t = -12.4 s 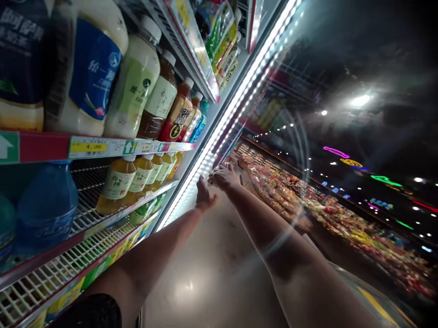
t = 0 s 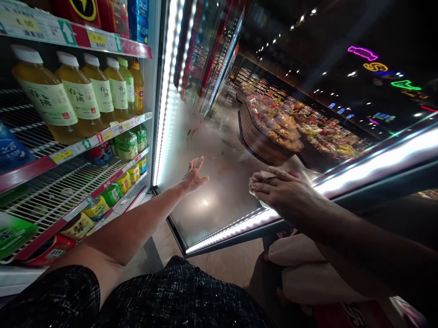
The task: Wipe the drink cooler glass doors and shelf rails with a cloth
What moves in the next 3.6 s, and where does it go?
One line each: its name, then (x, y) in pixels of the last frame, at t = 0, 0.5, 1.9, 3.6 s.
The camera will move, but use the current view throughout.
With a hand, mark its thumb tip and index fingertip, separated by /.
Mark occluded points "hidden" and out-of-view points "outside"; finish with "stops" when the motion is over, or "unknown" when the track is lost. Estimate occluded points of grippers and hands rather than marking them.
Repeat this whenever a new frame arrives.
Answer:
crumpled pale cloth: (260, 184) (254, 161) (233, 151) (209, 124)
right hand: (261, 191)/(248, 190) (255, 176)/(243, 170) (235, 159)/(227, 152) (207, 132)/(208, 132)

